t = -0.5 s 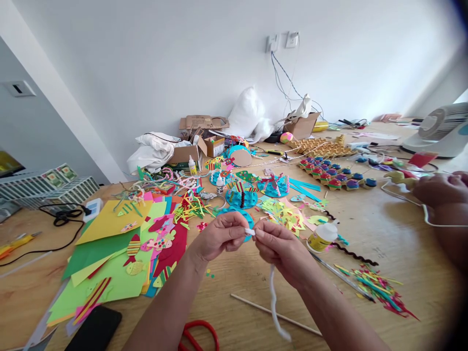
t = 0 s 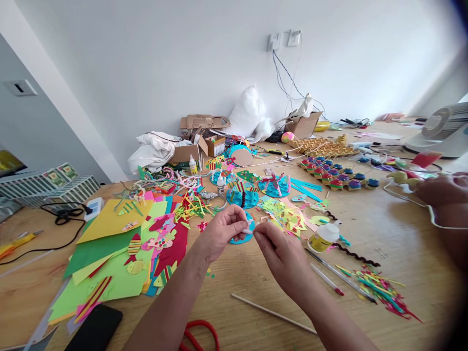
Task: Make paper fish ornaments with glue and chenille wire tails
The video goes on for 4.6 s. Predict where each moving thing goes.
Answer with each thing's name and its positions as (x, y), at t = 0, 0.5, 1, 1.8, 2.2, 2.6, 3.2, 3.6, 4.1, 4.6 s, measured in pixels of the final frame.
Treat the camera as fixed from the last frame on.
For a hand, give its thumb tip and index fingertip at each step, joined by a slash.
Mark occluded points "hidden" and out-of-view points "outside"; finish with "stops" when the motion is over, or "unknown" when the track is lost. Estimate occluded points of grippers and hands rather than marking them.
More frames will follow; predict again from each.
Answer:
white chenille wire: (251, 228) (242, 230) (233, 228) (251, 220) (242, 216) (240, 215) (241, 222) (247, 220) (246, 215) (241, 216)
left hand: (251, 221)/(246, 223) (236, 207)/(232, 212) (227, 203)/(223, 207) (229, 204)/(225, 212) (237, 209)/(237, 222) (227, 201)/(230, 213) (241, 211)/(237, 221) (237, 207)/(241, 216) (239, 212)/(239, 219) (233, 208)/(237, 210)
right hand: (257, 233)/(255, 242) (247, 237)/(247, 250) (242, 238)/(240, 246) (256, 225)/(255, 236) (245, 218)/(245, 228) (244, 217)/(244, 229) (246, 225)/(249, 235) (249, 220)/(253, 233) (246, 216)/(249, 227) (244, 218)/(246, 229)

